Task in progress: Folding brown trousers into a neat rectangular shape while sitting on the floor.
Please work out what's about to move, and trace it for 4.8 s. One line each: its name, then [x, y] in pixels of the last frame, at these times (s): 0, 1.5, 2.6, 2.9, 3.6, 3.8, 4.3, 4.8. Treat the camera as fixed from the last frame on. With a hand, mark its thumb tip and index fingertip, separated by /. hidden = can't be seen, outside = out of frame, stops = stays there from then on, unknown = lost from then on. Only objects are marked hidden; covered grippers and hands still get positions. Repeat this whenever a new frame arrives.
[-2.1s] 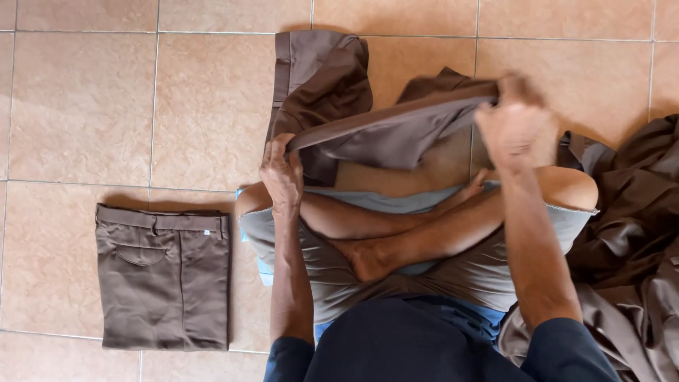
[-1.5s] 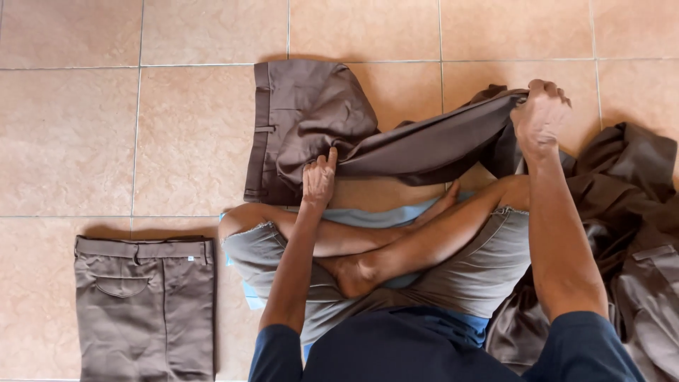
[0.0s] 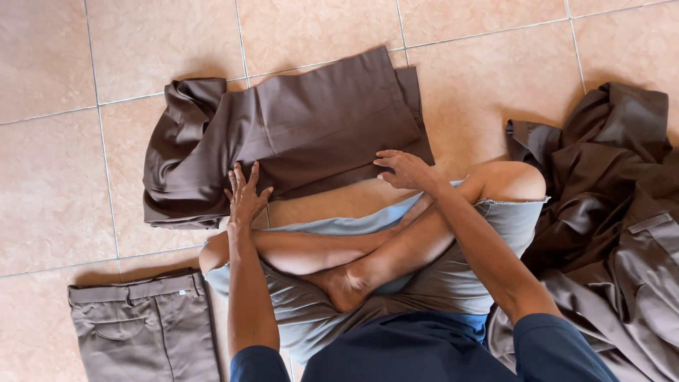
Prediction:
brown trousers: [292, 133] [262, 154] [273, 155] [266, 159] [261, 154] [260, 153] [265, 154] [254, 152]
left hand: [272, 190]/[257, 163] [284, 215]/[277, 202] [284, 198]/[263, 174] [271, 185]/[247, 166] [259, 176]/[226, 165] [260, 177]/[226, 165] [281, 178]/[270, 162] [296, 182]/[294, 176]
right hand: [383, 178]/[377, 163] [411, 144]/[421, 140] [415, 145]/[428, 125] [407, 152]/[417, 134] [402, 152]/[417, 134] [403, 153]/[418, 135] [411, 132]/[422, 128] [379, 143]/[392, 142]

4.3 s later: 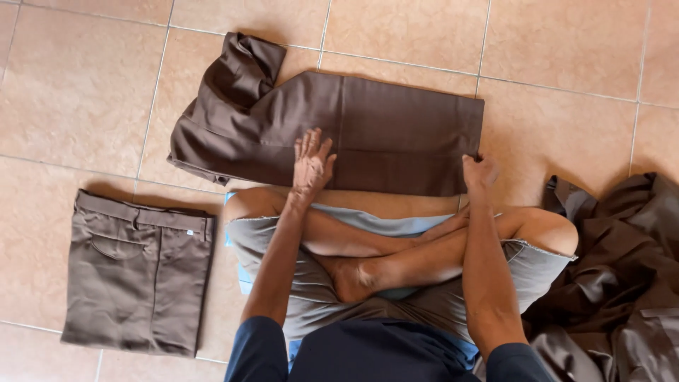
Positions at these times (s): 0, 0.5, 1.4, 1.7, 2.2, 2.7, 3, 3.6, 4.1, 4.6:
brown trousers: [324, 129] [315, 125] [341, 130] [343, 130] [329, 126] [326, 131] [298, 126] [335, 132] [338, 130] [345, 126]
left hand: [335, 158]/[329, 139] [347, 166]/[346, 159] [336, 167]/[333, 161] [339, 166]/[337, 162] [362, 165]/[357, 162] [396, 158]/[389, 155] [303, 162]/[295, 161] [365, 179]/[362, 171] [340, 160]/[328, 136] [379, 152]/[370, 147]
right hand: [467, 153]/[478, 152] [436, 153]/[447, 156] [453, 158]/[467, 155] [455, 159]/[463, 153] [454, 155]/[466, 151] [451, 152]/[463, 156] [424, 154]/[426, 156] [476, 165]/[488, 170] [468, 163]/[481, 164] [485, 151]/[489, 161]

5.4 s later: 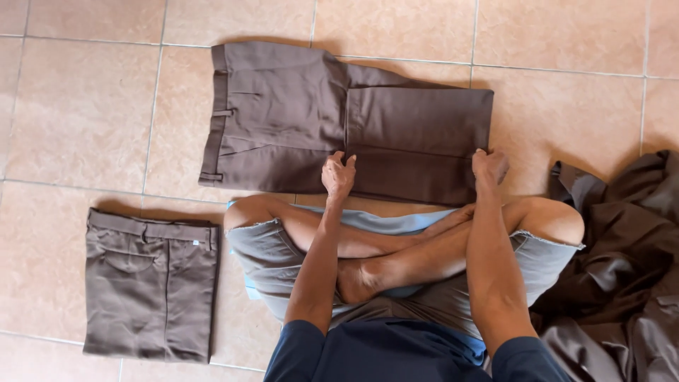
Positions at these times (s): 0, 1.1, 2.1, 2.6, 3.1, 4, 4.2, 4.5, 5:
brown trousers: [345, 127] [346, 120] [341, 115] [339, 116] [340, 118] [355, 128] [357, 122] [358, 123] [379, 127]
left hand: [353, 158]/[345, 155] [348, 149]/[354, 127] [365, 140]/[356, 115] [362, 147]/[355, 123] [349, 157]/[351, 147] [387, 184]/[396, 179] [388, 195]/[393, 182] [398, 191]/[394, 192] [315, 149]/[301, 152]
right hand: [481, 148]/[490, 150] [426, 137]/[444, 114] [476, 93]/[493, 86] [466, 156]/[487, 154] [482, 139]/[498, 135] [342, 119]/[347, 111] [415, 140]/[430, 149] [417, 152]/[430, 155] [446, 148]/[452, 151]

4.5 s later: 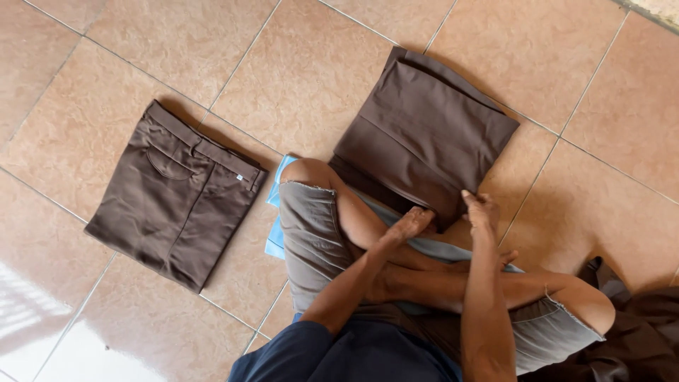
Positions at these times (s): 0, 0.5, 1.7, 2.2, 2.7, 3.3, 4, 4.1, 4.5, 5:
brown trousers: [422, 138] [440, 151] [455, 88] [447, 151] [452, 150] [462, 158] [468, 138] [468, 134] [466, 137] [463, 142]
left hand: [431, 217]/[426, 216] [373, 145]/[359, 142] [555, 106]/[530, 109] [403, 155]/[394, 140] [375, 168]/[363, 165] [393, 200]/[384, 196] [378, 104]/[371, 112] [382, 105]/[374, 111] [378, 104]/[375, 108] [411, 200]/[400, 204]
right hand: [465, 189]/[475, 196] [492, 197]/[496, 202] [534, 109]/[506, 84] [483, 197]/[488, 203] [495, 204]/[511, 208] [466, 205]/[492, 194] [416, 226]/[429, 224] [418, 226]/[427, 224] [420, 231]/[418, 227] [418, 234]/[419, 224]

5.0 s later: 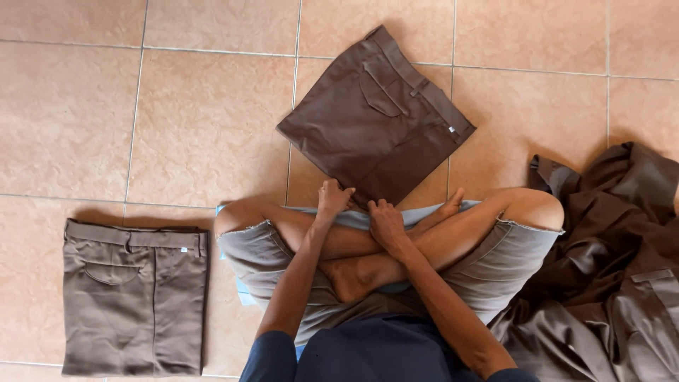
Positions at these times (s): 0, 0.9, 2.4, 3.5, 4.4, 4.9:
brown trousers: [375, 119] [345, 130] [361, 142] [365, 140] [303, 133] [123, 232]
left hand: [355, 191]/[347, 199] [282, 163]/[271, 159] [297, 152]/[290, 148] [309, 144]/[296, 144] [231, 153]/[223, 151] [53, 321]/[45, 314]
right hand: [377, 218]/[373, 209] [398, 165]/[411, 166] [416, 149]/[428, 146] [414, 139]/[425, 140] [362, 101]/[369, 95] [191, 155]/[183, 142]

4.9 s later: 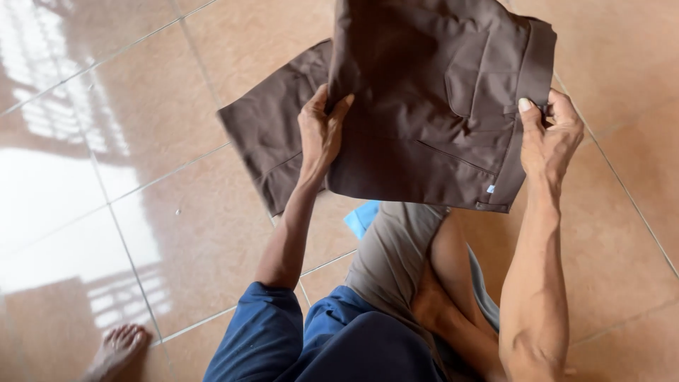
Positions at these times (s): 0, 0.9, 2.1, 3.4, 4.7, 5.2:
brown trousers: [435, 101] [279, 125] [280, 98] hidden hidden hidden
left hand: [349, 101]/[348, 91] [241, 161]/[240, 163] [266, 145]/[249, 135] outside outside outside
right hand: [527, 108]/[537, 95] [332, 120]/[345, 110] [349, 98]/[358, 88] outside outside outside

